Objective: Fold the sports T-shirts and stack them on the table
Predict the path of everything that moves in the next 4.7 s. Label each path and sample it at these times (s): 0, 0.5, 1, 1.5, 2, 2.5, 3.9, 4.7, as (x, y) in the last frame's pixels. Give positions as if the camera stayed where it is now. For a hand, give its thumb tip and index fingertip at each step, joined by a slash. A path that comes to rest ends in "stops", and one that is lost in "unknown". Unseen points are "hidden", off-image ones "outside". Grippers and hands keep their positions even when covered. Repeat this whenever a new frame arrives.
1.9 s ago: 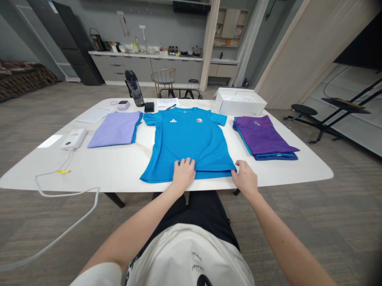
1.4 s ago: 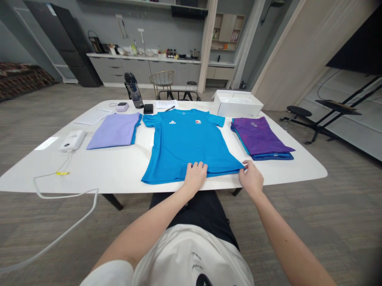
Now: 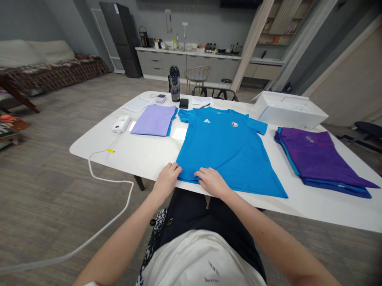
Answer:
bright blue sports T-shirt: (223, 149) (224, 150) (216, 155) (216, 155) (216, 155) (216, 155) (218, 152) (217, 150)
left hand: (175, 173)/(181, 174) (187, 170)/(187, 172) (218, 135)/(216, 128) (214, 129)/(210, 123) (216, 115)/(210, 112) (215, 113)/(209, 110) (238, 114)/(237, 114) (227, 116)/(221, 118)
right hand: (200, 178)/(196, 178) (195, 182)/(196, 180) (226, 137)/(226, 134) (241, 138)/(246, 134) (233, 118)/(235, 116) (233, 117)/(236, 114) (264, 124)/(265, 126) (238, 112)/(235, 110)

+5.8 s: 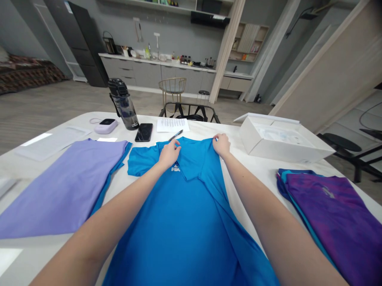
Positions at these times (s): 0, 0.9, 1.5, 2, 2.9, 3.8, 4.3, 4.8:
bright blue sports T-shirt: (185, 203) (188, 217) (186, 226) (183, 228) (181, 214) stops
left hand: (179, 148)/(179, 146) (198, 172)/(196, 161) (206, 195)/(210, 189) (228, 223)/(231, 218) outside/(196, 279) outside outside outside
right hand: (214, 140)/(213, 140) (209, 199)/(209, 183) (250, 253)/(245, 238) outside outside outside outside outside

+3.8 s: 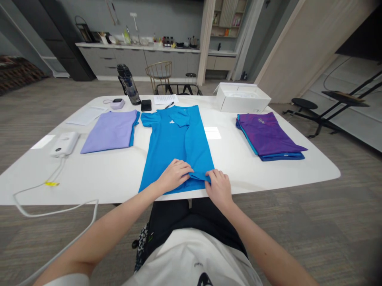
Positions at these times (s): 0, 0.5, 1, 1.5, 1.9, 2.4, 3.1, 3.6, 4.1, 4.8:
bright blue sports T-shirt: (178, 145) (179, 147) (178, 147) (179, 145) (181, 149) (179, 144) (176, 144) (173, 139) (185, 132) (187, 139)
left hand: (190, 174)/(193, 173) (195, 187)/(198, 185) (195, 184)/(194, 184) (189, 149)/(190, 150) (180, 123)/(179, 121) (173, 112)/(172, 114) (144, 114)/(144, 116) (149, 105)/(144, 108) (187, 101)/(188, 103) (172, 106)/(173, 107)
right hand: (208, 179)/(206, 177) (222, 184)/(217, 183) (212, 181)/(217, 183) (194, 145)/(195, 146) (189, 129)/(190, 130) (189, 118)/(189, 116) (162, 110)/(159, 108) (162, 108)/(161, 108) unknown

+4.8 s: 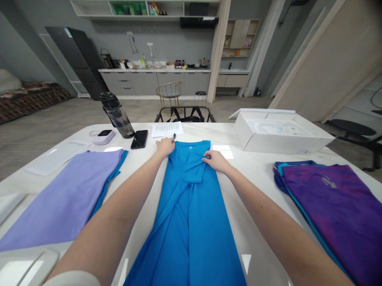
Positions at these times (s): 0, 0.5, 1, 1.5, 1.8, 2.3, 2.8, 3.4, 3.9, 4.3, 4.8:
bright blue sports T-shirt: (191, 203) (190, 199) (189, 205) (188, 232) (188, 242) (187, 250) (189, 268) (194, 285) (195, 285) (197, 267) (197, 267)
black pen: (174, 137) (169, 136) (165, 139) stops
left hand: (172, 143)/(174, 143) (161, 139)/(165, 138) (179, 152)/(182, 150) (180, 184)/(178, 183) (179, 213)/(174, 210) (161, 244)/(156, 238) outside outside outside outside outside
right hand: (203, 159)/(203, 159) (205, 151)/(205, 153) (208, 152)/(209, 152) (195, 179)/(192, 176) (190, 198)/(185, 191) (174, 230)/(167, 221) (186, 240)/(182, 236) (200, 252)/(194, 244) outside/(189, 262) outside/(194, 252) outside/(195, 254)

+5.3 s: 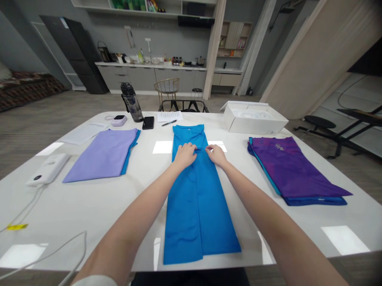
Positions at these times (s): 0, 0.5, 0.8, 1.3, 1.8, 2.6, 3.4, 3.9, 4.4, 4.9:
bright blue sports T-shirt: (196, 181) (194, 171) (194, 167) (195, 172) (196, 179) (196, 179) (196, 183) (197, 168) (194, 157) (193, 135)
left hand: (195, 154)/(196, 150) (197, 145)/(197, 144) (199, 137)/(198, 137) (192, 145)/(191, 139) (195, 147)/(191, 141) (191, 196)/(197, 188) (172, 241)/(180, 246) (182, 174)/(184, 175) (186, 151)/(184, 151) (180, 115)/(180, 115)
right hand: (206, 149)/(206, 148) (196, 134)/(199, 135) (198, 123)/(199, 123) (196, 137)/(196, 133) (203, 163)/(202, 154) (207, 175)/(204, 167) (233, 236)/(227, 234) (221, 174)/(220, 175) (208, 154)/(210, 157) (205, 116)/(204, 118)

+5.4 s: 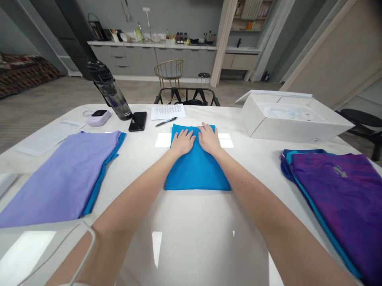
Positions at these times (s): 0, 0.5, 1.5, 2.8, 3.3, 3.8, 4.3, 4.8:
bright blue sports T-shirt: (196, 157) (196, 158) (196, 158) (196, 163) (192, 199) (192, 216) (192, 216) (191, 207)
left hand: (194, 137)/(193, 130) (192, 138)/(190, 133) (193, 184)/(186, 165) (165, 192)/(165, 195) (150, 257)/(143, 266) (170, 216)/(169, 202) (189, 195)/(184, 176) (169, 163)/(158, 156)
right hand: (201, 133)/(199, 127) (202, 137)/(205, 130) (200, 181)/(206, 165) (227, 194)/(229, 198) (233, 250)/(241, 259) (225, 221)/(227, 216) (197, 202)/(201, 180) (210, 162)/(217, 159)

